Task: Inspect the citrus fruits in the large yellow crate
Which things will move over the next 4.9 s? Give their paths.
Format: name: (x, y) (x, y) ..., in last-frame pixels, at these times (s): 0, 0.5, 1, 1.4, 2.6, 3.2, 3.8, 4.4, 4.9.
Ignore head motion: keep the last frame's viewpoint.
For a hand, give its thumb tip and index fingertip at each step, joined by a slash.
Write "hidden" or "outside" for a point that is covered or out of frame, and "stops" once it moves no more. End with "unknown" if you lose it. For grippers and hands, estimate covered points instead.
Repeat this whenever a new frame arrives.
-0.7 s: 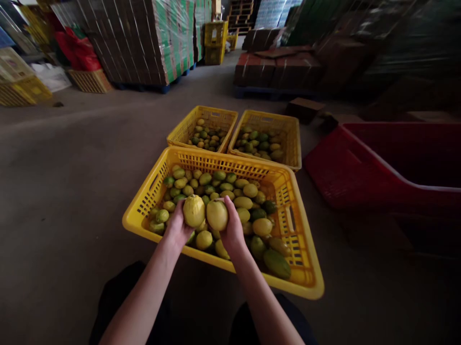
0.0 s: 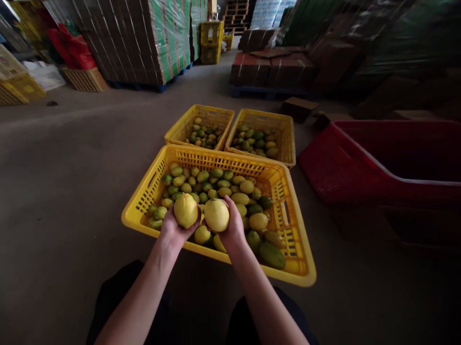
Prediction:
wrinkled yellow lemon: (186, 211) (184, 211) (183, 213) (185, 208) (170, 207) (180, 221) (184, 204) (181, 194) (183, 197)
plump yellow lemon: (216, 215) (213, 212) (210, 211) (214, 203) (220, 207) (208, 223) (204, 203) (208, 199) (213, 203)
left hand: (179, 201)/(187, 194) (175, 201)/(183, 197) (175, 200)/(180, 198) (176, 200)/(186, 193) (159, 191)/(166, 191) (171, 199)/(186, 206) (176, 196)/(183, 192) (172, 188)/(177, 182) (177, 189)/(191, 189)
right hand: (224, 193)/(217, 201) (217, 192)/(211, 198) (217, 193)/(210, 197) (221, 192)/(215, 193) (239, 192)/(217, 197) (223, 207)/(197, 209) (208, 192)/(203, 198) (210, 188)/(209, 190) (218, 190)/(211, 192)

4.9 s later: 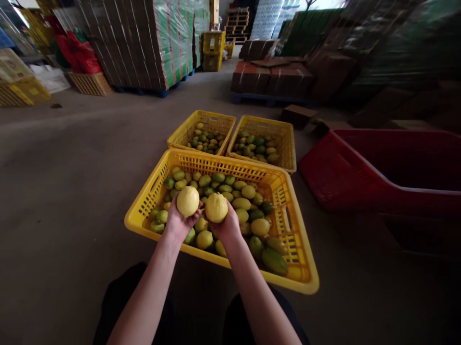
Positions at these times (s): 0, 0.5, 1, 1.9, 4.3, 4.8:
plump yellow lemon: (216, 208) (216, 209) (217, 203) (219, 199) (216, 225) (265, 135)
left hand: (181, 193)/(195, 194) (178, 189)/(193, 192) (183, 195)/(195, 191) (185, 195)/(193, 186) (178, 228)/(172, 227) (172, 215)/(173, 216)
right hand: (221, 195)/(215, 197) (220, 196)/(211, 200) (219, 191)/(212, 194) (226, 187)/(212, 191) (219, 212)/(214, 217) (270, 153)/(264, 151)

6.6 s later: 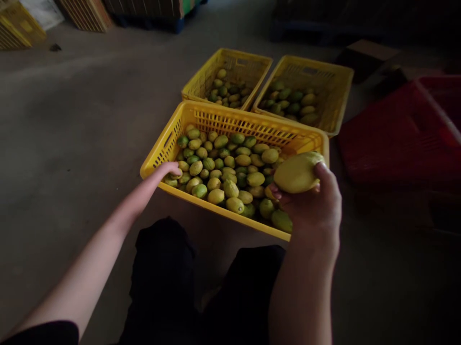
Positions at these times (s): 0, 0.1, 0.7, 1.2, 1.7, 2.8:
large oval yellow lemon: (297, 172) (297, 172) (267, 171) (277, 167) (251, 165) (259, 164)
small yellow lemon: hidden hidden (205, 125) (225, 154) (226, 159) (232, 159)
left hand: (179, 174)/(179, 168) (185, 172)/(185, 164) (210, 121)/(207, 121) (237, 160)/(229, 144) (233, 169)/(233, 149) (237, 167)/(232, 150)
right hand: (313, 159)/(295, 160) (311, 160)/(289, 161) (277, 155)/(259, 161) (261, 165)/(276, 156) (234, 174)/(249, 153) (240, 169)/(268, 155)

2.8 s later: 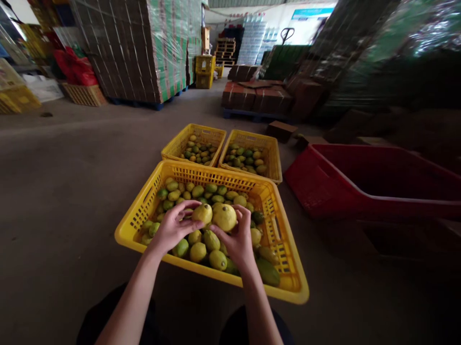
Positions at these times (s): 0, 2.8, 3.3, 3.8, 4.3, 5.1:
large oval yellow lemon: (224, 218) (220, 221) (218, 218) (219, 217) (218, 244) (231, 233)
small yellow lemon: (202, 215) (190, 214) (191, 213) (189, 212) (188, 227) (195, 219)
left hand: (206, 223)/(202, 206) (186, 204)/(196, 202) (187, 204)/(196, 203) (184, 204)/(192, 202) (192, 205)/(197, 223) (191, 206)/(197, 206)
right hand: (210, 223)/(230, 208) (224, 210)/(216, 212) (225, 206)/(209, 213) (226, 207)/(212, 211) (225, 234)/(210, 230) (244, 214)/(232, 215)

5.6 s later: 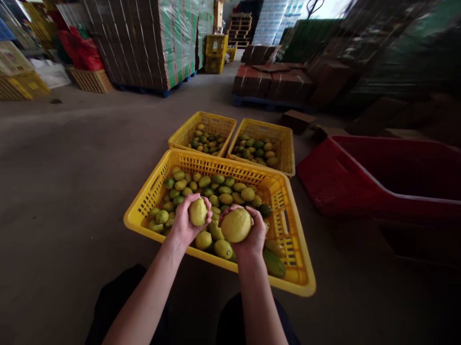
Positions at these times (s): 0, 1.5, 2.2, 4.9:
large oval yellow lemon: (236, 225) (229, 214) (232, 212) hidden
left hand: (200, 193)/(203, 201) (196, 189)/(197, 194) (192, 191)/(196, 195) (175, 216)/(173, 218)
right hand: (246, 207)/(236, 208) (234, 200)/(231, 202) (237, 201)/(234, 200) unknown

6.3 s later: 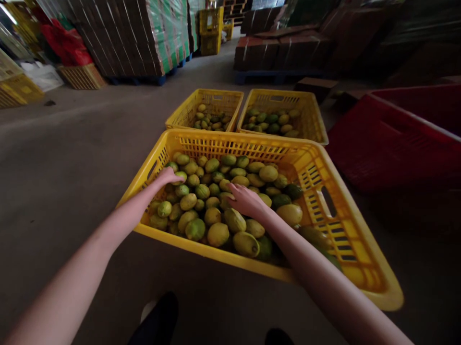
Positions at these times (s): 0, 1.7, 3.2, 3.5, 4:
yellow-green lemon: (228, 200) (241, 183) (234, 183) (233, 180) (226, 182)
small yellow-green lemon: hidden (202, 192) (216, 179) (214, 174) (211, 174)
left hand: (187, 177)/(177, 176) (198, 209)/(205, 209) (220, 188)/(214, 172) (214, 176)/(213, 167) (210, 172)/(209, 173)
right hand: (227, 199)/(225, 189) (231, 190)/(238, 180) (222, 192)/(235, 175) (225, 188)/(231, 176) (229, 186)/(230, 181)

